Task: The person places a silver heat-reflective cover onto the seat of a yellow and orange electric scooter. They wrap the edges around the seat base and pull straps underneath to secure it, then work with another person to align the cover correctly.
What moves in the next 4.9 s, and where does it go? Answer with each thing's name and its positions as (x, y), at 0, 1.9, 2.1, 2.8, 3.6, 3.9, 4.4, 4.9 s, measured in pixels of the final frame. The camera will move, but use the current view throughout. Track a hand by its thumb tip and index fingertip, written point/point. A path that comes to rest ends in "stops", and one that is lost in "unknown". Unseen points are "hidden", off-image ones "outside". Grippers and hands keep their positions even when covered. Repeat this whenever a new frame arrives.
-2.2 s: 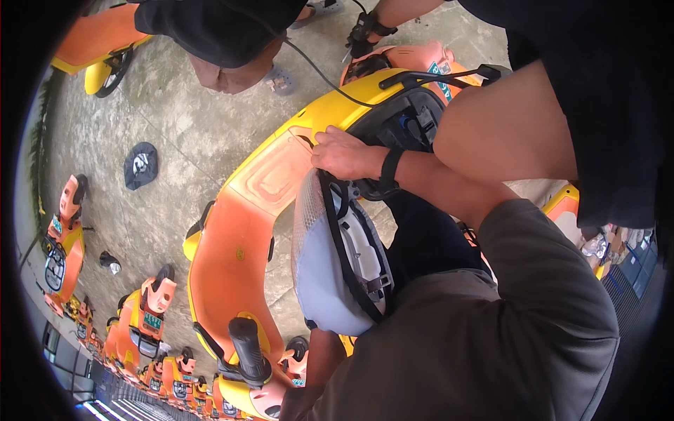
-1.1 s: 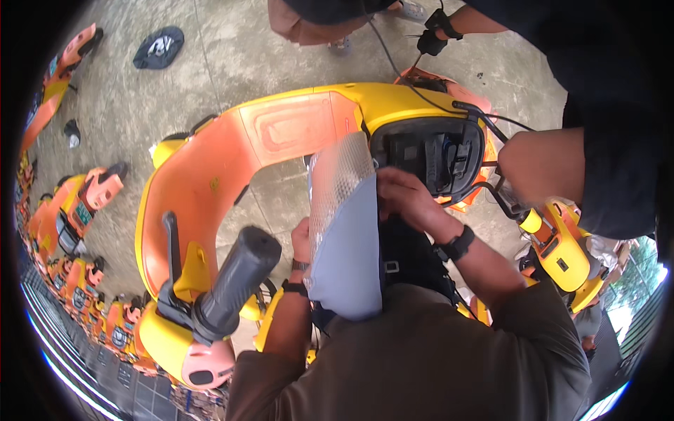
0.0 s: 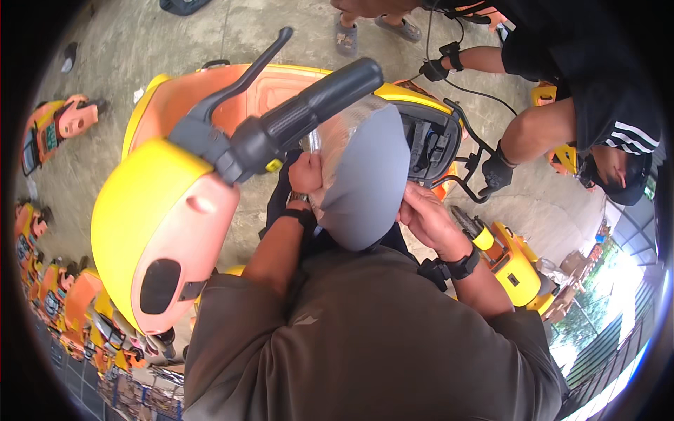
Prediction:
scooter seat with silver and gray cover: (361, 177) (336, 143) (334, 139) (337, 142) (339, 141) (348, 140) (350, 142) (354, 160)
left hand: (317, 152)/(313, 163) (307, 196)/(294, 193) (306, 195)/(295, 192) (298, 195)/(290, 199) (313, 196)/(288, 183) (325, 190)/(307, 183) (308, 166)/(297, 154) (346, 144)/(361, 117)
right hand: (406, 183)/(387, 185) (331, 215)/(329, 207) (329, 213)/(327, 207) (325, 212)/(325, 209) (324, 202)/(326, 200) (330, 207)/(339, 200) (326, 194)/(327, 188) (326, 201)/(325, 198)

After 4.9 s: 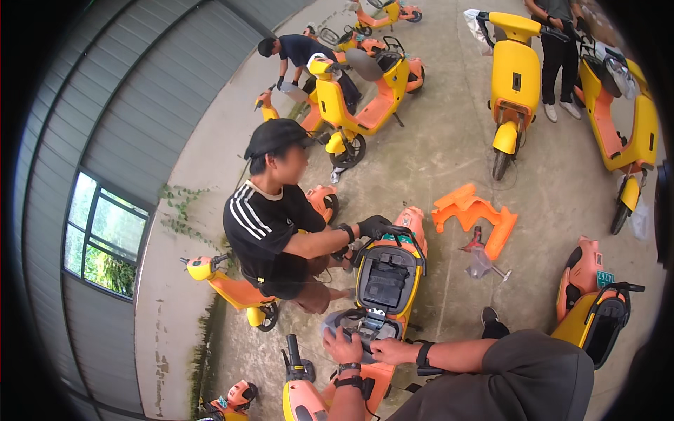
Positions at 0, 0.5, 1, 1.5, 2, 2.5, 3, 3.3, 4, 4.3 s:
left hand: (355, 336)/(340, 328) (361, 331)/(344, 323) (353, 324)/(333, 319) (358, 323)/(329, 318) (355, 328)/(335, 321) (359, 327)/(339, 320) (364, 331)/(345, 324) (363, 331)/(345, 324) stops
right hand: (373, 355)/(377, 353) (375, 359)/(376, 352) (379, 354)/(376, 349) (393, 352)/(392, 348) (397, 356)/(387, 347) (396, 353)/(391, 347) (397, 352)/(395, 344) (402, 354)/(400, 352) (401, 363)/(402, 357) (400, 354)/(401, 353)

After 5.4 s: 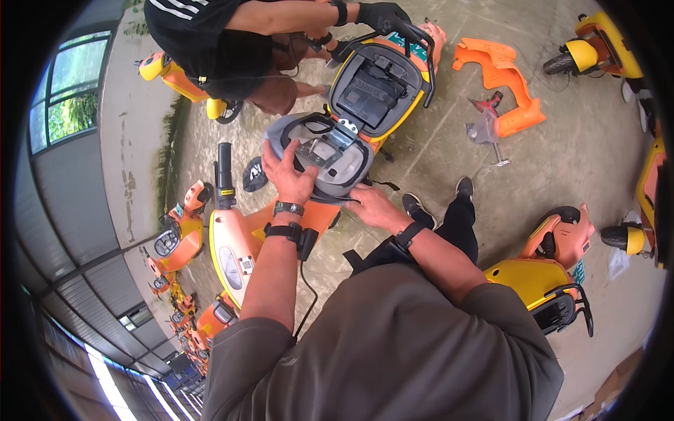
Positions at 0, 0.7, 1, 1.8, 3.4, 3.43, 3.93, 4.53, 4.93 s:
scooter seat with silver and gray cover: (319, 157) (319, 158) (317, 157) (316, 151) (323, 151) (324, 151) (334, 143) (367, 98) (385, 88)
left hand: (310, 169)/(298, 143) (326, 163)/(305, 143) (334, 158)/(306, 135) (359, 171)/(359, 186) (381, 172)/(384, 182) (382, 172)/(384, 182) (379, 171)/(389, 171) (402, 134)/(401, 133) (394, 147)/(392, 148)
right hand: (348, 206)/(354, 203) (356, 201)/(364, 198) (360, 194)/(374, 190) (373, 184)/(383, 182) (360, 171)/(369, 162) (361, 170)/(370, 162) (377, 155)/(382, 150) (423, 75)/(422, 77) (448, 63)/(450, 64)

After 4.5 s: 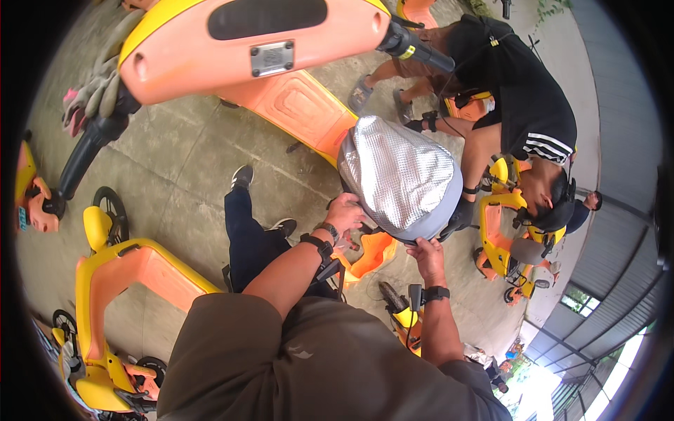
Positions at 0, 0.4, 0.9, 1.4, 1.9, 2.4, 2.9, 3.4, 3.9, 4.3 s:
scooter seat with silver and gray cover: (400, 179) (395, 183) (386, 184) (386, 185) (386, 187) (386, 187) (386, 186) (392, 170) (398, 170) (387, 150)
left hand: (364, 208)/(359, 200) (337, 184)/(330, 176) (328, 177)/(332, 174) (328, 181)/(328, 176) (323, 182)/(324, 181) (319, 177)/(324, 179) (316, 172)/(323, 171) (326, 164)/(333, 161) (336, 156)/(340, 155) (331, 166)/(334, 165)
right hand: (420, 238)/(417, 236) (415, 242)/(413, 242) (410, 241)/(405, 234) (409, 242)/(402, 232) (418, 241)/(404, 228) (419, 241)/(405, 229) (394, 246)/(393, 236) (363, 213)/(370, 208) (367, 199)/(376, 196) (342, 182)/(362, 184)

